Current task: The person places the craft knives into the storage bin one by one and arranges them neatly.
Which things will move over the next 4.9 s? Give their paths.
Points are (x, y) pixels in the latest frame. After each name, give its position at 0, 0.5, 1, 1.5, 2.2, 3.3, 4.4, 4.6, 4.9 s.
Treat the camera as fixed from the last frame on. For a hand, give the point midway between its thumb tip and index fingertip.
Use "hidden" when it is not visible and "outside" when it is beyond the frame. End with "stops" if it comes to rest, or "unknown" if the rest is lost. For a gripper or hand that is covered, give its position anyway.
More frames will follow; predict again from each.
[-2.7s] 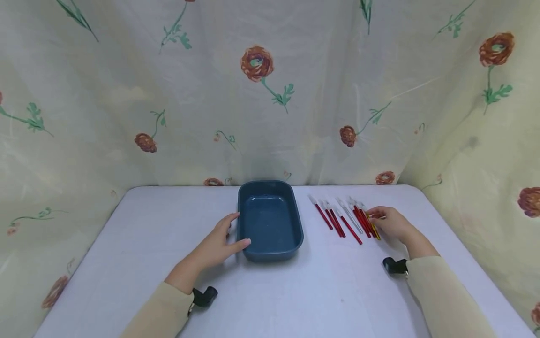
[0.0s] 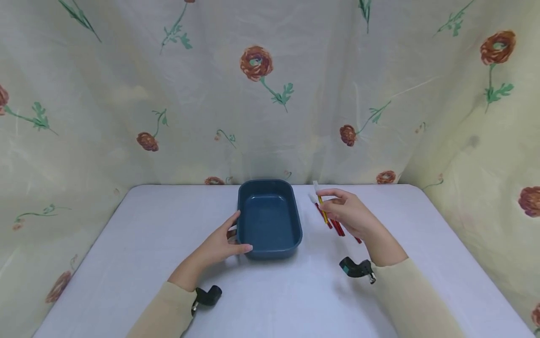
yellow craft knife: (321, 203) (287, 197) (264, 203) (252, 212) (250, 219) (248, 223) stops
right hand: (321, 197) (289, 192) (268, 199) (257, 208) (254, 214) (262, 209) (319, 200) (329, 200) (347, 201)

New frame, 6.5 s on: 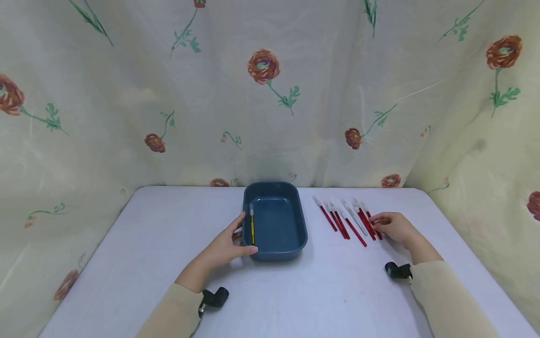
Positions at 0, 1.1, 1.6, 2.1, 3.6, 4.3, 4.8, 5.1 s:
red craft knife: (373, 223) (372, 219) (357, 212) (333, 204) (270, 214) (261, 220) (256, 223) (256, 225)
right hand: (371, 221) (368, 217) (355, 210) (336, 204) (275, 212) (267, 217) (263, 219) (269, 217)

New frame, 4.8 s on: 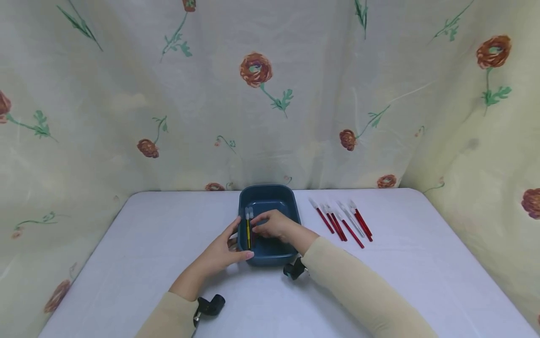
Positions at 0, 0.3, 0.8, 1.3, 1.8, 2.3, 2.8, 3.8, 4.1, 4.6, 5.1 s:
right hand: (259, 222) (265, 220) (285, 210) (316, 202) (345, 200) (357, 207) (361, 210) (363, 218) (365, 220) (365, 217) (361, 213)

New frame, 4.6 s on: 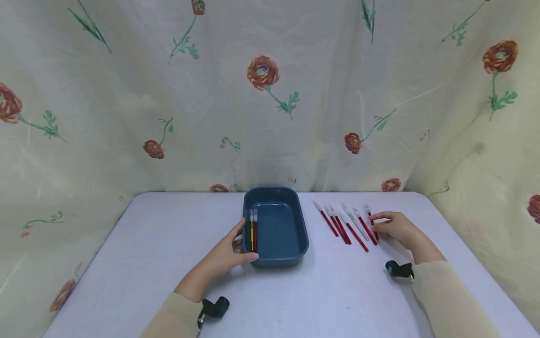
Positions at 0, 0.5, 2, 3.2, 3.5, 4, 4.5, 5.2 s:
red craft knife: (373, 223) (369, 218) (323, 203) (270, 214) (264, 221) (260, 227) stops
right hand: (369, 220) (365, 216) (324, 202) (275, 213) (270, 218) (268, 223) (266, 225) (279, 213)

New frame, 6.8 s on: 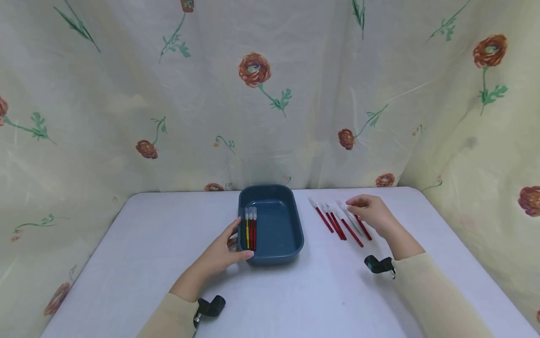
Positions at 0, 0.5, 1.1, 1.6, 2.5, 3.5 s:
red craft knife: (362, 224) (362, 224) (361, 223) (362, 223) (354, 214) (314, 209)
right hand: (348, 203) (356, 212) (357, 219) (359, 219) (351, 209) (315, 204)

